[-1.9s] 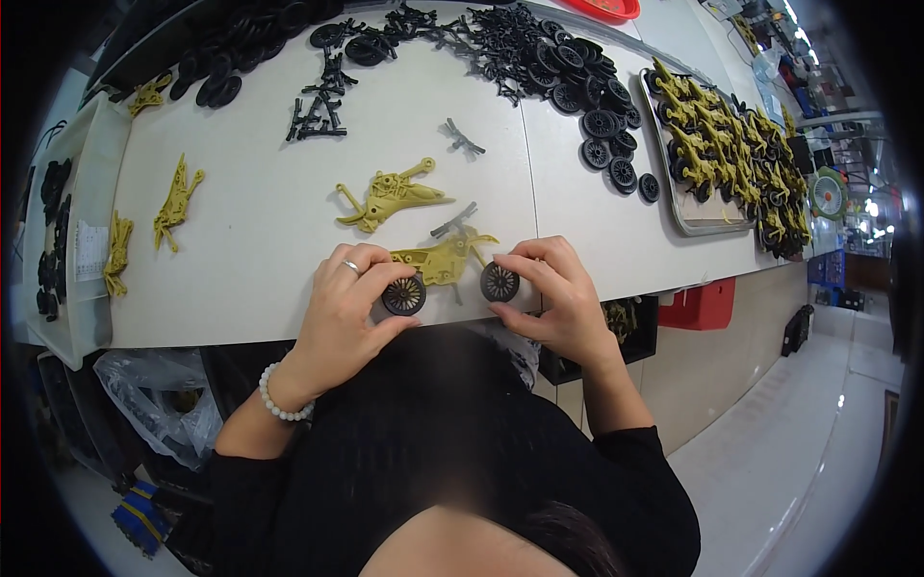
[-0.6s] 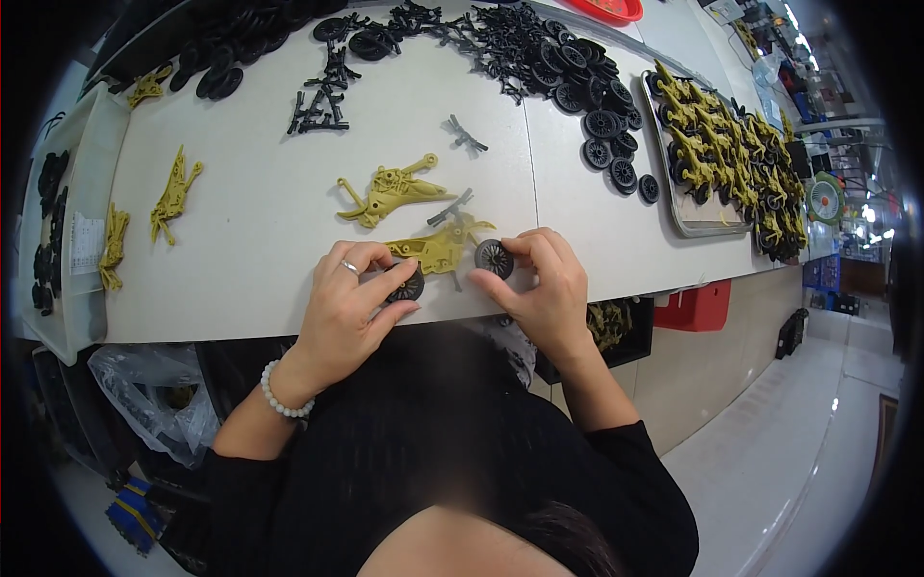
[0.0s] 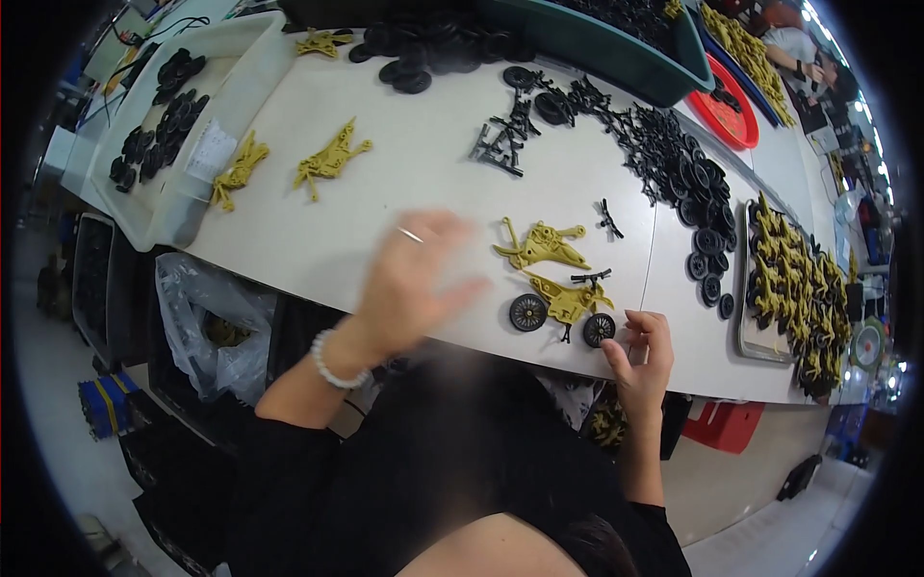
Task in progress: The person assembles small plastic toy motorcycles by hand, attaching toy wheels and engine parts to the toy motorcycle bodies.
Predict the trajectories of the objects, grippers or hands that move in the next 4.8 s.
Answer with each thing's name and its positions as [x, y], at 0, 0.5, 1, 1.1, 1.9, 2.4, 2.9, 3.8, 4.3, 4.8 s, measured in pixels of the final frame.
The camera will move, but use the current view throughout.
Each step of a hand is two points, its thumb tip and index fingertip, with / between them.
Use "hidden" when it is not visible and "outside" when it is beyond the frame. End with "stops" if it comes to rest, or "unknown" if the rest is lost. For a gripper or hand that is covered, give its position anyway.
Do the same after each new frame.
black spoked toy wheel: [599, 330] [597, 327] [597, 327] [597, 327] [597, 327] [594, 327] [592, 325] [620, 325] [630, 338] [628, 331]
yellow motorcycle body half: [543, 245] [543, 245] [547, 226] [551, 211] [577, 297] [573, 302] [570, 298] [567, 315] stops
left hand: [464, 274]/[462, 224] [348, 172]/[337, 136] [505, 283]/[512, 251] [512, 273]/[511, 241] [544, 321]/[572, 270] [548, 326]/[565, 289] [549, 323]/[560, 287] [551, 327]/[552, 300] [560, 323]/[558, 303] [563, 326]/[564, 307]
right hand: [598, 344]/[625, 317] [615, 317]/[628, 292] [562, 241]/[556, 205] [569, 233]/[566, 203] [626, 322]/[625, 291] [595, 326]/[608, 297] [595, 316]/[608, 292] [591, 316]/[597, 298] [605, 321]/[600, 299] [600, 315]/[596, 295]

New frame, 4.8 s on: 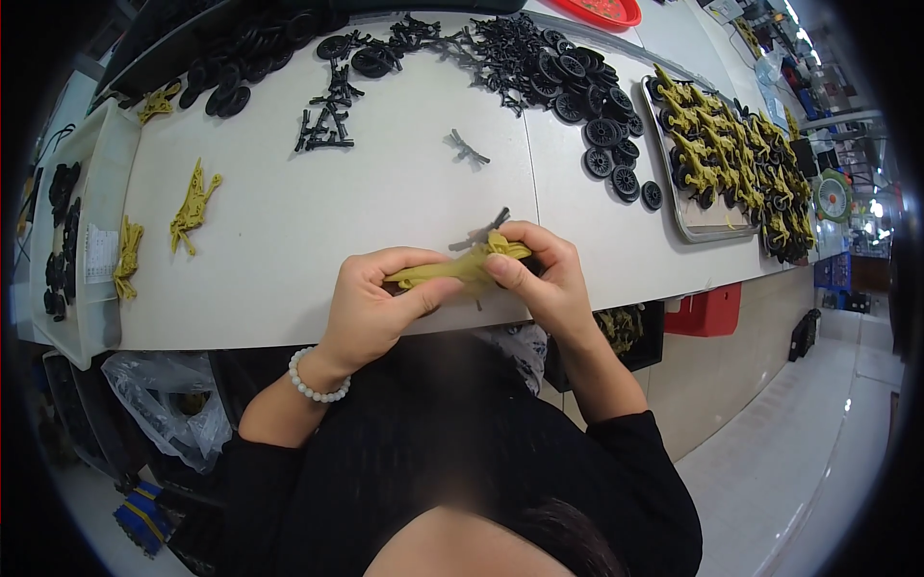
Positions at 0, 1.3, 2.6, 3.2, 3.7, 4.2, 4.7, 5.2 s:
yellow motorcycle body half with handlebar: [459, 265] [458, 237] [629, 215] [703, 194] [709, 208] stops
black spoked toy wheel: [397, 288] [421, 293] [568, 234] [675, 200] hidden hidden hidden hidden
black spoked toy wheel: [528, 265] [513, 249] [638, 229] hidden hidden hidden hidden hidden
yellow motorcycle body half: [456, 276] [463, 246] [639, 222] [704, 198] [709, 211] stops
yellow motorcycle body half: [130, 255] [130, 255] [130, 255] [130, 255] [130, 255] [146, 225] [395, 243] [433, 297]
yellow motorcycle body half: [126, 257] [126, 257] [126, 257] [126, 257] [126, 257] [142, 229] [387, 244] [426, 294]
left hand: [450, 286]/[448, 264] [430, 249]/[440, 241] [465, 276]/[456, 211] [408, 270]/[402, 227] [242, 231]/[220, 208] [153, 255]/[139, 237] [377, 264]/[375, 233] [393, 262]/[420, 224]
right hand: [486, 260]/[482, 238] [492, 216]/[471, 207] [637, 208]/[633, 184] [716, 192]/[713, 186] [701, 199]/[711, 185] [533, 203]/[529, 179] [404, 266]/[393, 213] [424, 267]/[419, 254]

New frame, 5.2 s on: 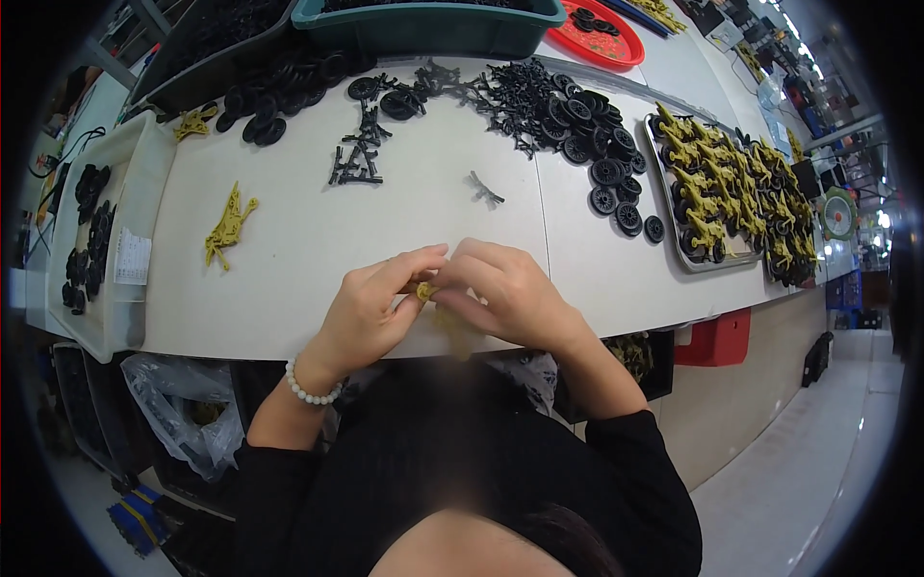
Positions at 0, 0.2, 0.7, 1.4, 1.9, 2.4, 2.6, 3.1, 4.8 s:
yellow motorcycle body half: [450, 320] [452, 317] [503, 282] [504, 288] [473, 275] [478, 277] [480, 277] [486, 278] [474, 294]
yellow motorcycle body half: [445, 317] [446, 317] [356, 269] [338, 269] stops
small black kickstand: hidden hidden hidden hidden [546, 206] [496, 293] [498, 296] hidden [473, 323]
black toy handlebar: [485, 189] [485, 189] [485, 189] [485, 189] [485, 189] [485, 189] [485, 189] [485, 189] [499, 223]
left hand: [416, 289]/[441, 255] [423, 282]/[446, 262] [328, 239]/[335, 227] [517, 356]/[521, 305] [466, 310]/[464, 273] [470, 308]/[475, 275] [474, 309]/[478, 277] [474, 314]/[477, 286] [455, 315]/[459, 275]
right hand: [444, 293]/[440, 282] [452, 290]/[453, 282] [527, 264]/[535, 257] [533, 159]/[543, 157] [555, 209]/[544, 199] [513, 301]/[506, 286] [517, 306]/[507, 292] [512, 316]/[502, 302] [511, 237]/[513, 219]

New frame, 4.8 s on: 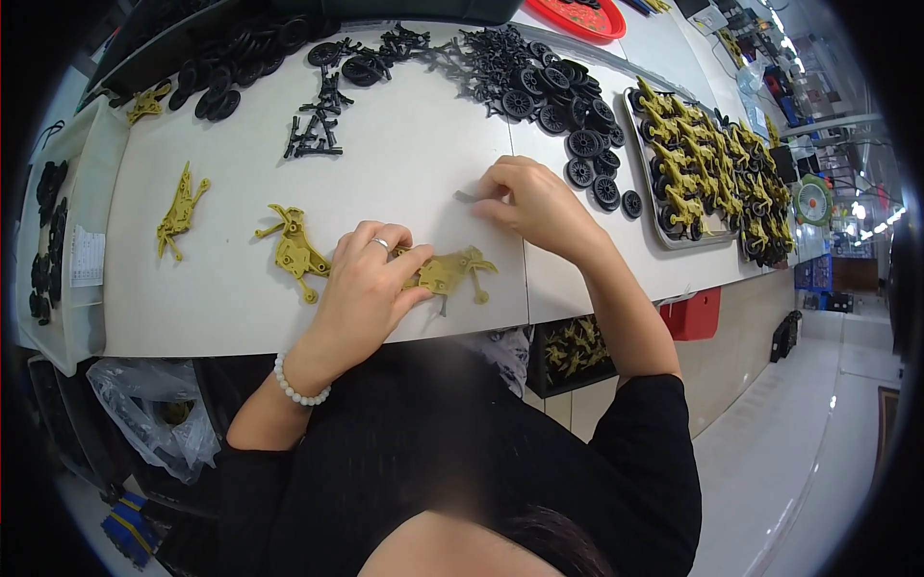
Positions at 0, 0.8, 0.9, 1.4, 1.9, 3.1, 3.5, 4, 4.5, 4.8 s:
black toy handlebar: [469, 196] [459, 242] [461, 241] [461, 247] [461, 240] stops
black spoked toy wheel: hidden hidden hidden hidden hidden [594, 176] [551, 189] [498, 279] [484, 296] [485, 292]
black spoked toy wheel: hidden hidden hidden hidden hidden hidden [212, 107] [255, 99] [398, 296] [400, 284]
left hand: [423, 296]/[426, 253] [425, 294]/[428, 255] [425, 292]/[429, 256] [425, 295]/[430, 255] [425, 294]/[431, 258] [403, 293]/[405, 231] [224, 102]/[198, 92] [263, 120]/[253, 93] [402, 319]/[406, 280] [405, 311]/[402, 271]
right hand: [482, 211]/[483, 192] [472, 253]/[466, 239] [473, 252]/[469, 236] [471, 252]/[464, 243] [476, 249]/[468, 240] [576, 178]/[591, 156] [551, 202]/[556, 173] [500, 295]/[497, 256] [487, 318]/[478, 283] [490, 314]/[482, 282]

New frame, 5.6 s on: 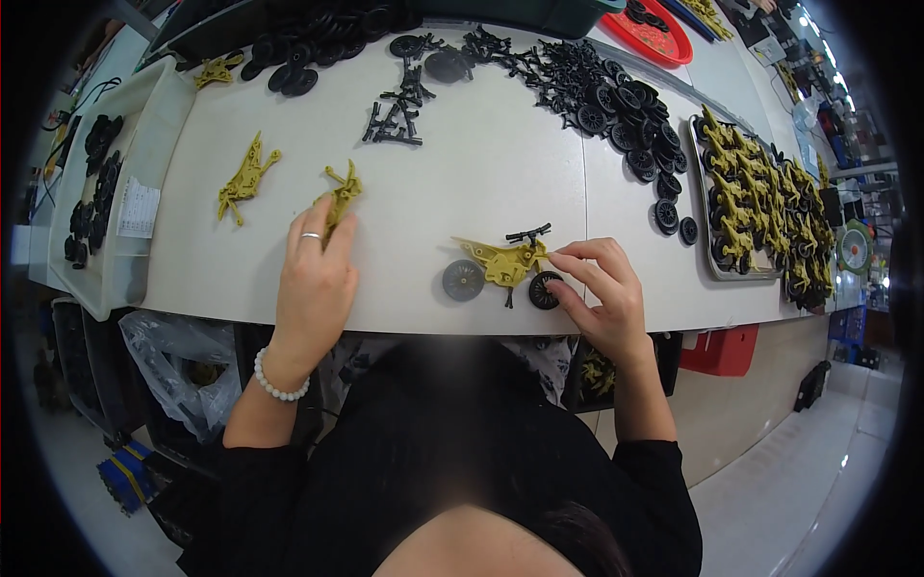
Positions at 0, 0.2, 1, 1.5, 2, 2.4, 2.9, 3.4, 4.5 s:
yellow motorcycle body half: [505, 264] [505, 264] [510, 271] [509, 273] [506, 273] [505, 273] [504, 273] [501, 280] [512, 282]
yellow motorcycle body half: [339, 202] [328, 189] [508, 266] [507, 269] [503, 267] [502, 269] [503, 279] [500, 288] [515, 289]
black toy handlebar: [528, 234] [528, 234] [525, 236] [524, 237] [522, 237] [524, 237] [543, 256] [549, 273] [548, 259]
black spoked toy wheel: [546, 290] [548, 292] [543, 291] [543, 293] [542, 293] [540, 295] hidden hidden [575, 285]
left hand: [332, 251]/[345, 214] [322, 244]/[333, 213] [476, 289]/[491, 249] [473, 289]/[484, 251] [472, 287]/[482, 251] [471, 291]/[481, 256] [491, 299]/[487, 267] [499, 306]/[497, 272] [500, 306]/[497, 276]
right hand: [556, 286]/[555, 257] [540, 273]/[538, 241] [537, 278]/[531, 245] [533, 279]/[525, 248] [528, 281]/[524, 248] [526, 268]/[548, 249] [529, 282]/[544, 257] [531, 294]/[528, 261] [540, 276]/[529, 266]

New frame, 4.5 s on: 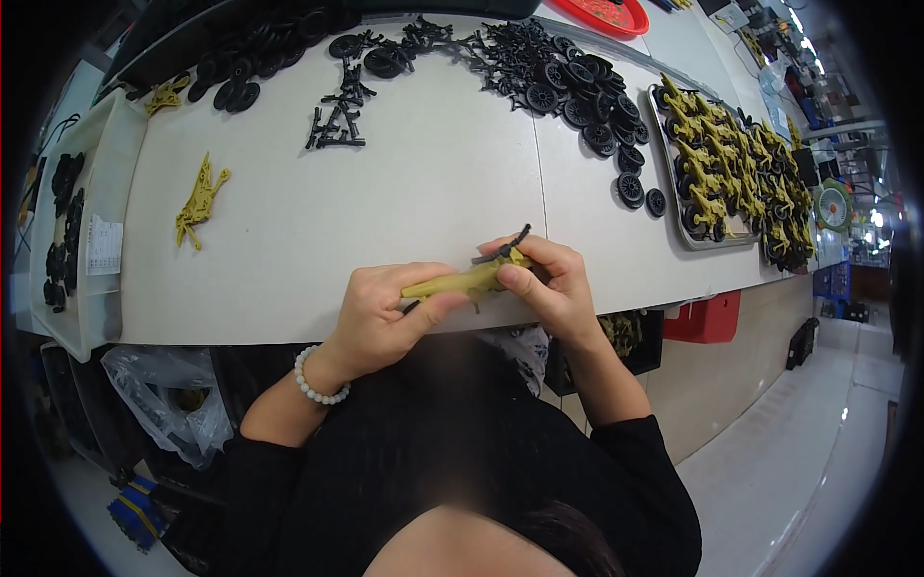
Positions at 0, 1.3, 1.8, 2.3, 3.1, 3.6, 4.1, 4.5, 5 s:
yellow motorcycle body half: [469, 276] [425, 228] [480, 269] [747, 206] hidden hidden hidden hidden hidden
yellow motorcycle body half: [471, 283] [431, 233] [483, 275] [746, 210] hidden hidden hidden hidden hidden
small black kickstand: [476, 306] [475, 248] [505, 292] hidden hidden hidden hidden hidden hidden
black toy handlebar: [504, 248] [395, 192] [478, 238] hidden hidden hidden hidden hidden hidden
black spoked toy wheel: [536, 271] [479, 190] [541, 259] [756, 233] hidden hidden hidden hidden hidden
yellow motorcycle body shell: [199, 202] [199, 202] [199, 202] [199, 202] [199, 202] [199, 202] [207, 191] [239, 194] [293, 215]
left hand: [458, 302]/[453, 271] [433, 246]/[450, 236] [475, 292]/[471, 274] [446, 277]/[435, 218] [389, 254]/[376, 219] [174, 134]/[159, 123] [221, 210]/[205, 188] [226, 208]/[244, 192] [182, 107]/[181, 87]
right hand: [497, 266]/[487, 256] [487, 252]/[473, 211] [513, 275]/[512, 219] [766, 215]/[764, 209] [705, 201]/[712, 188] [502, 226]/[496, 215] stops

